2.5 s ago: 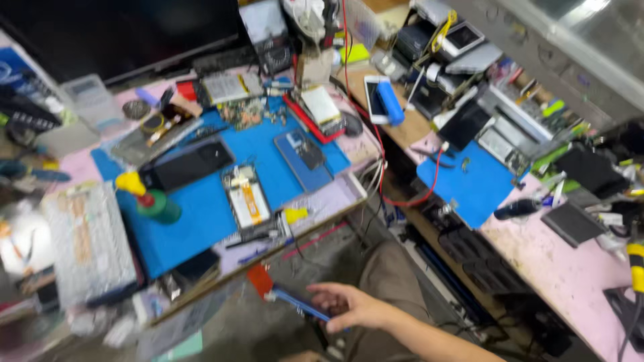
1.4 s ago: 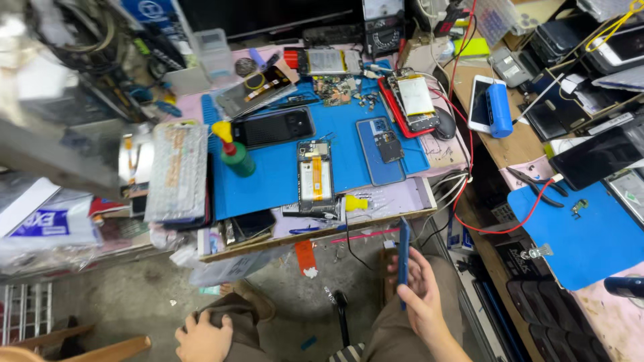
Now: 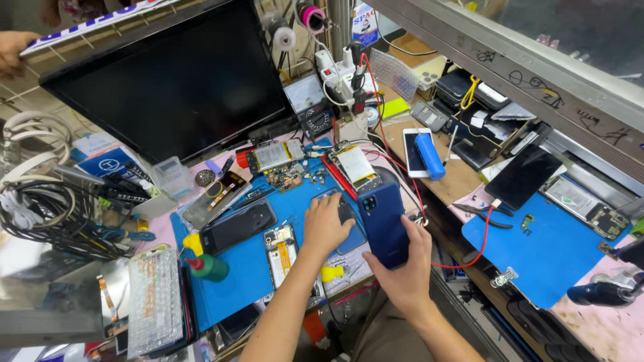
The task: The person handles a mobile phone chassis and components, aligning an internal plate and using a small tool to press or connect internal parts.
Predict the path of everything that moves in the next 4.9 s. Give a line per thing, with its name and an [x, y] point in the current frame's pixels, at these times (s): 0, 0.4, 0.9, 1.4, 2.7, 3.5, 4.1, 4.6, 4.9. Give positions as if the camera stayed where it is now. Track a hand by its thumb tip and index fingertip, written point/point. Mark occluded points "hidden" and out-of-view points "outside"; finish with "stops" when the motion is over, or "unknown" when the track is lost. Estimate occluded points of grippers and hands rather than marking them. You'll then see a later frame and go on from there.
blue phone back cover: [384, 225] [357, 207] [370, 198] [422, 231] [400, 219] [347, 232] [371, 220] [376, 229] [376, 236]
blue phone back cover: [348, 231] [348, 231] [348, 231] [348, 231] [345, 222] [307, 217] [325, 238] [325, 239] [319, 243]
left hand: [353, 221]/[339, 191] [340, 231]/[326, 204] [341, 242]/[333, 225] [348, 227]/[348, 211] [316, 200]/[319, 193] [295, 217]/[297, 212] [295, 218]/[297, 214] [292, 220]/[295, 217] [288, 223]/[290, 218]
right hand: [369, 254]/[405, 217] [401, 227]/[346, 209] [412, 216]/[355, 214] [448, 255]/[411, 239] [391, 261]/[407, 232] [383, 237]/[354, 212] [416, 224]/[389, 202] [406, 236]/[392, 218] [397, 245]/[395, 228]

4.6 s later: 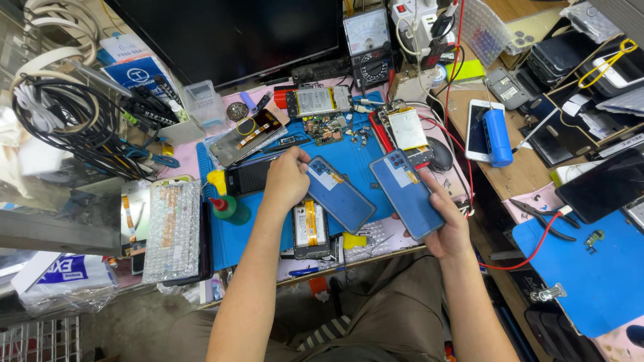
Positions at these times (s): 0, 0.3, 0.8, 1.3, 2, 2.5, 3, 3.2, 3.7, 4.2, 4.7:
blue phone back cover: [408, 194] [404, 199] [386, 200] [384, 194] stops
blue phone back cover: [339, 194] [333, 199] [349, 214] [379, 223] [422, 286] [404, 283] [379, 268] [369, 259] [409, 188] [372, 177] [346, 166]
left hand: [302, 166]/[305, 161] [297, 169]/[300, 164] [310, 180]/[314, 174] [327, 195]/[329, 182] [355, 232]/[368, 231] [347, 229]/[361, 225] [337, 225]/[333, 212] [338, 216]/[333, 197] [319, 232]/[309, 206] [305, 261]/[297, 234] [291, 275]/[286, 247]
right hand: [436, 198]/[421, 174] [422, 205]/[422, 184] [406, 201]/[411, 189] [413, 216]/[395, 199] [461, 251]/[430, 232] [453, 260]/[429, 238] [424, 262]/[407, 239] [404, 255]/[390, 235] [424, 202]/[431, 182] [381, 189]/[389, 173] [355, 185]/[356, 171]

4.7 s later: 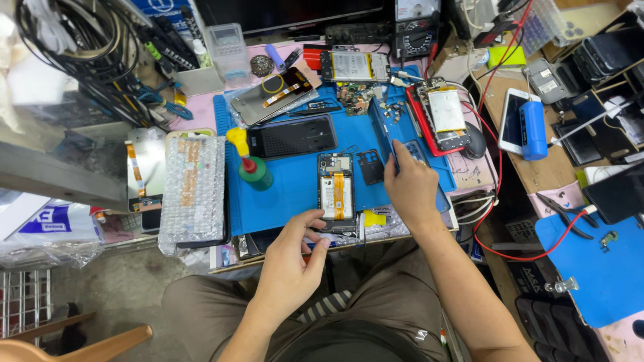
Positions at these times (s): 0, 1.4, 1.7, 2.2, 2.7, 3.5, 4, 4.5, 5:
blue phone back cover: [383, 136] [465, 145] [511, 145] [526, 149] [523, 162] [514, 176] [494, 178] [500, 196] [500, 195]
left hand: [326, 241]/[321, 213] [377, 145]/[379, 120] [394, 142]/[391, 128] [388, 154]/[384, 145] [377, 157]/[372, 150] [369, 160]/[371, 144] [372, 161]/[372, 153] [384, 160]/[378, 146] [387, 160]/[380, 148]
right hand: [391, 158]/[394, 143] [417, 178]/[424, 164] [420, 182]/[431, 163] [428, 186]/[432, 170] [421, 192]/[427, 180] [418, 198]/[420, 190] [419, 200]/[422, 188] stops

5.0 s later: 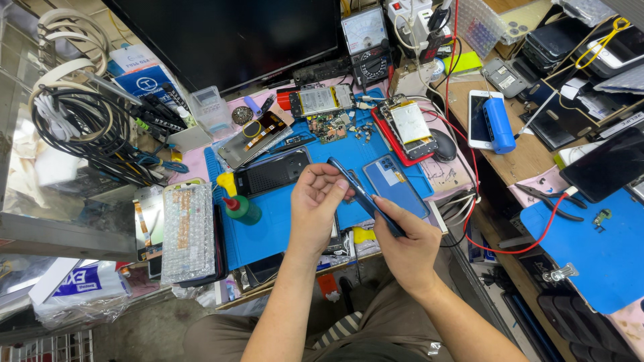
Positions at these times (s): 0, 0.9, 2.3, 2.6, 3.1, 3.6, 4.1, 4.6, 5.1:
blue phone back cover: [395, 186] [395, 186] [395, 186] [395, 189] [398, 208] [401, 212] [396, 209] [400, 204] [399, 199]
blue phone back cover: [363, 195] [356, 190] [356, 159] stops
left hand: [343, 181]/[337, 171] [336, 186]/[328, 172] [316, 210]/[309, 197] [327, 206]/[320, 201] [353, 199]/[352, 191] [366, 186]/[357, 173] [368, 178]/[357, 163] stops
right hand: [376, 214]/[379, 197] [382, 203]/[382, 187] [381, 177]/[387, 169] [422, 203]/[428, 203] [435, 212]/[433, 212] [413, 232]/[417, 225] [399, 241]/[406, 231] [395, 242]/[401, 233] [390, 251]/[393, 238]

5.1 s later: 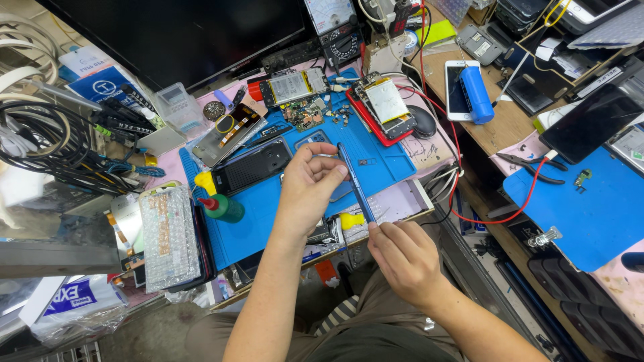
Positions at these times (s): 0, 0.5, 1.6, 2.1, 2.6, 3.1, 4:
blue phone back cover: [356, 187] [353, 188] [354, 196] [350, 199] [349, 200] [349, 202] [382, 259]
left hand: [344, 169]/[337, 150] [338, 169]/[326, 141] [337, 182]/[334, 174] [338, 188]/[333, 179] [339, 191]/[334, 178] [332, 193]/[344, 171] [339, 220]/[335, 218]
right hand: [371, 237]/[371, 223] [371, 240]/[372, 225] [370, 245]/[370, 235] [370, 244]/[369, 235] [368, 243]/[367, 234] [372, 233]/[368, 208] [413, 231]/[398, 224]

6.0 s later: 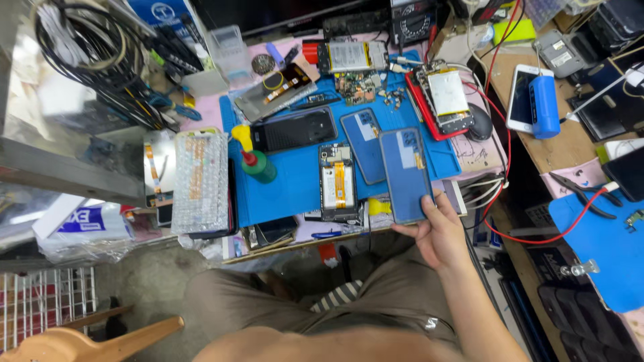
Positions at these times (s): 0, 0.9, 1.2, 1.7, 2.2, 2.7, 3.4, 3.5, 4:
blue phone back cover: [406, 175] [388, 181] [407, 170] stops
open phone chassis with orange flex cable: [338, 182] [331, 192] [353, 198] [405, 223] [398, 236] [395, 232] [395, 238] stops
right hand: [426, 200]/[417, 188] [393, 202]/[408, 171] [410, 204]/[419, 179] [434, 233]/[415, 215] [429, 240]/[409, 222] [432, 239]/[409, 222] [436, 239]/[422, 222] [437, 239]/[421, 222] [434, 259]/[414, 212]

